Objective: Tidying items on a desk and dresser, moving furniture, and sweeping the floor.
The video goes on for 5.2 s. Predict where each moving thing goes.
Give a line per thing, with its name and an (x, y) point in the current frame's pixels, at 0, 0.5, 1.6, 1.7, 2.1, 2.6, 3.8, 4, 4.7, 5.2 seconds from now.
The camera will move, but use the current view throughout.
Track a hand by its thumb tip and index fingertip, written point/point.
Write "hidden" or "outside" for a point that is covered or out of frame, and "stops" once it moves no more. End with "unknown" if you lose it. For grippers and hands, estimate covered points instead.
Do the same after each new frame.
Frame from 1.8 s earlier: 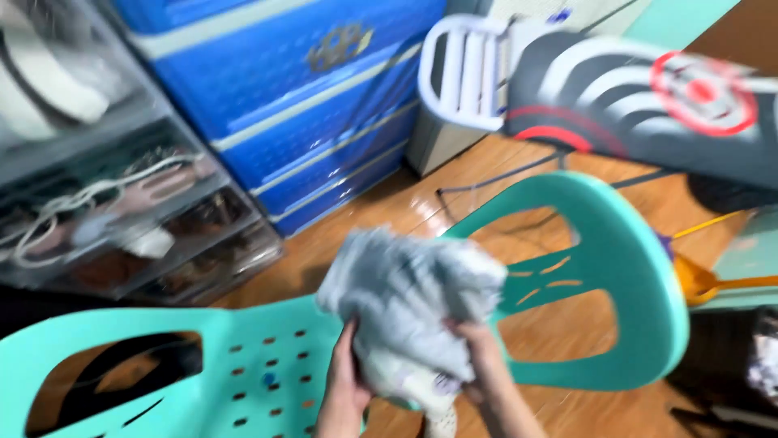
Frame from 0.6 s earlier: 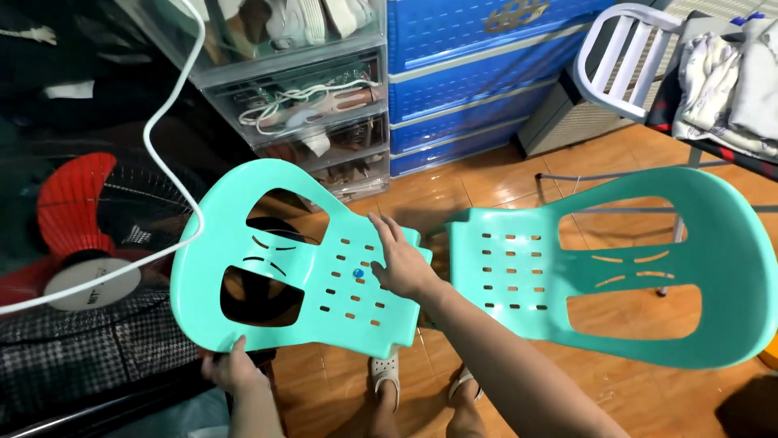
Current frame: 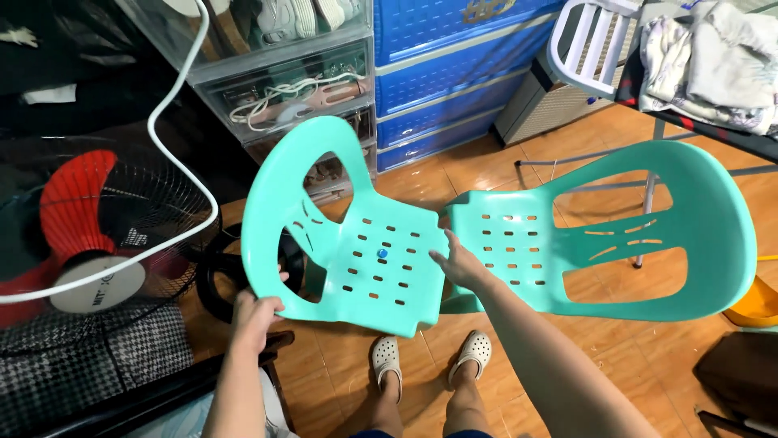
teal plastic chair: (340, 243) (349, 262) (687, 300) (729, 311) outside outside (769, 244) outside outside outside
right hand: (430, 256)/(449, 231) (424, 163)/(445, 145) outside outside outside outside outside outside outside outside

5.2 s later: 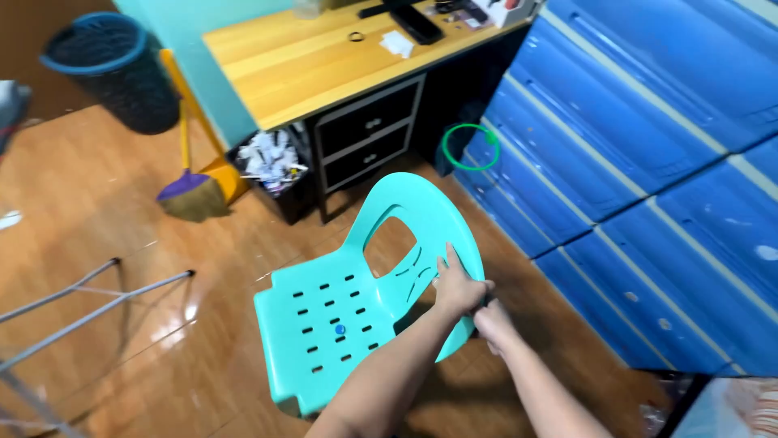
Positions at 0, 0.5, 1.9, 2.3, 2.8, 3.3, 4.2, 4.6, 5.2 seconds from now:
teal plastic chair: (383, 296) (483, 205) (376, 143) hidden hidden hidden hidden hidden hidden
patterned ironing board: (12, 116) (12, 116) (12, 116) (12, 116) outside outside outside outside outside
left hand: (491, 286)/(440, 243) (567, 235)/(547, 193) (143, 299)/(124, 289) outside outside outside outside outside outside
right hand: (465, 298)/(464, 293) (554, 229)/(538, 225) (209, 212)/(214, 192) outside outside outside outside outside (44, 250)/(56, 245)

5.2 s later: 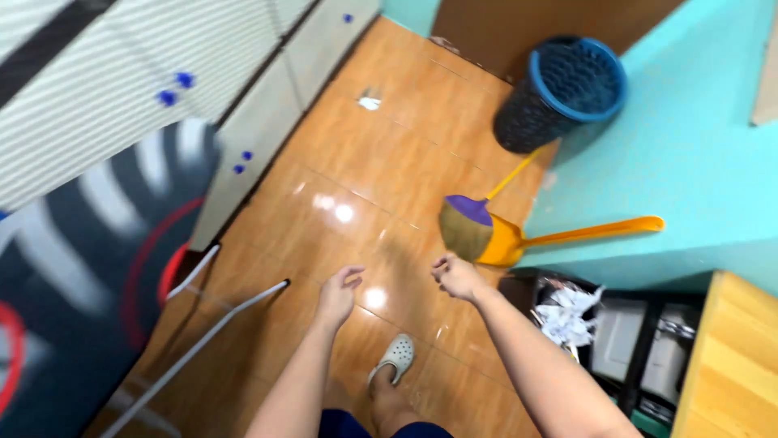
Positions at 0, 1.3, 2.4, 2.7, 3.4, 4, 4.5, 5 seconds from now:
yellow and purple broom: (483, 204) (482, 227) (410, 198) (423, 216) (469, 243) (524, 192) (397, 293) (420, 334)
orange long-handled dustpan: (511, 243) (511, 243) (511, 243) (488, 261) (478, 218) (369, 209) (341, 275) (338, 305)
left hand: (344, 291)/(358, 266) (436, 226)/(434, 211) (513, 219)/(523, 207) (584, 282)/(601, 258) (506, 149)/(493, 150) (306, 208)/(291, 213) (286, 267)/(278, 273) (299, 314)/(291, 314)
right hand: (430, 273)/(434, 268) (486, 221)/(484, 216) (478, 253)/(478, 253) (476, 303)/(473, 296) (538, 349)/(523, 320) (544, 262)/(546, 244) (424, 437)/(427, 404) outside/(410, 437)

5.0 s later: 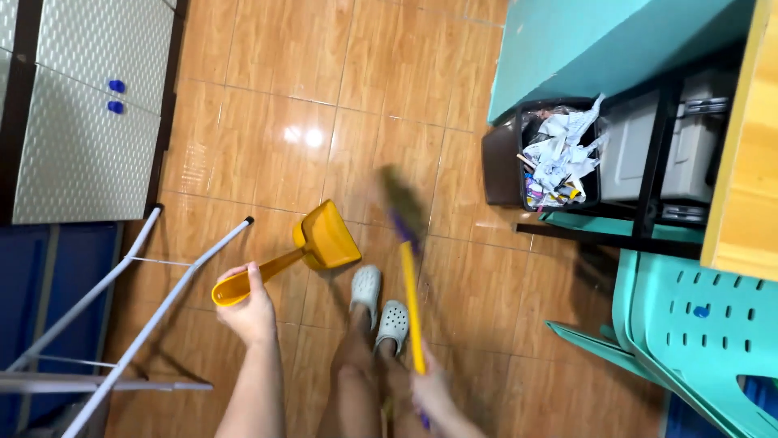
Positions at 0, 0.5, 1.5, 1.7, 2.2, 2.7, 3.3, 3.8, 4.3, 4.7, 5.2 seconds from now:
yellow and purple broom: (406, 243) (459, 189) (298, 374) (218, 305) (323, 390) (505, 306) (516, 382) outside outside (283, 393) (317, 437)
orange long-handled dustpan: (316, 243) (323, 272) (257, 407) (256, 405) (268, 419) outside outside outside outside outside outside
left hand: (249, 268)/(241, 271) (271, 348)/(260, 345) outside outside outside outside outside outside outside outside outside
right hand: (414, 376)/(423, 342) (457, 259)/(462, 241) outside/(401, 414) (352, 363)/(332, 334) outside (508, 374)/(505, 382) outside outside outside outside outside

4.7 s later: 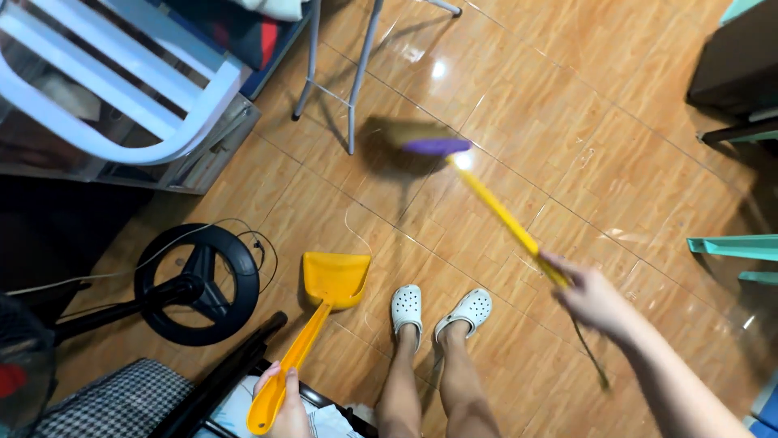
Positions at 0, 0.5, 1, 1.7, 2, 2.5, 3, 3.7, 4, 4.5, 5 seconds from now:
yellow and purple broom: (452, 162) (417, 255) outside outside outside (771, 406) (650, 248) (603, 192) (674, 145) (712, 224) (638, 222)
orange long-handled dustpan: (332, 290) (364, 255) (495, 274) (603, 292) (628, 315) (628, 299) (584, 236) (580, 195) (570, 189) (590, 174) (588, 164)
left hand: (289, 373)/(277, 371) (294, 301)/(284, 291) (433, 289)/(430, 274) (562, 277)/(566, 261) (592, 303)/(597, 287) (584, 280)/(586, 265) (536, 212)/(534, 196) (527, 206)/(522, 193) (519, 212)/(510, 199) (548, 198)/(540, 186) (542, 177)/(537, 165)
right hand: (551, 290)/(541, 252) outside/(479, 398) outside outside outside outside (614, 420)/(623, 385) (641, 387)/(642, 343) (644, 243)/(655, 220) (661, 327)/(669, 315) (579, 335)/(599, 311)

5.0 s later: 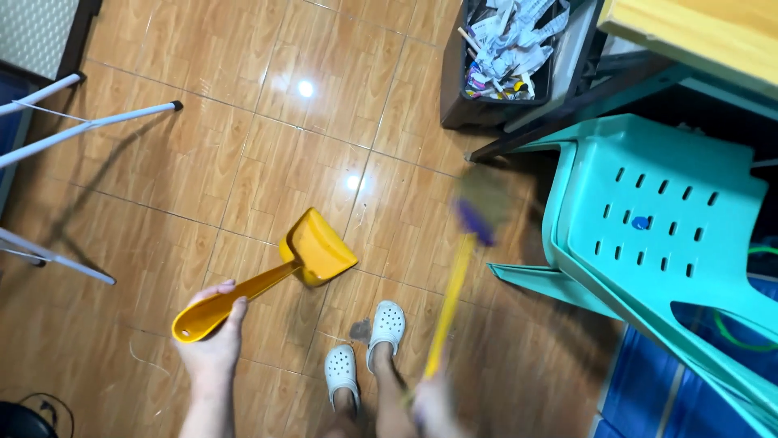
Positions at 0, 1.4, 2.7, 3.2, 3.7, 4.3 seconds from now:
yellow and purple broom: (468, 240) (369, 110) outside outside (259, 49) outside
orange long-handled dustpan: (309, 255) (257, 163) (230, 52) (212, 12) outside (204, 82)
left hand: (241, 298)/(229, 289) (206, 221)/(193, 214) (165, 99)/(146, 94) (142, 63)/(125, 58) (121, 39)/(106, 35) (162, 153)/(151, 158)
right hand: (427, 379)/(445, 344) (396, 231)/(398, 200) (467, 24)/(464, 23) (453, 24)/(452, 3) (405, 108)/(395, 92) outside

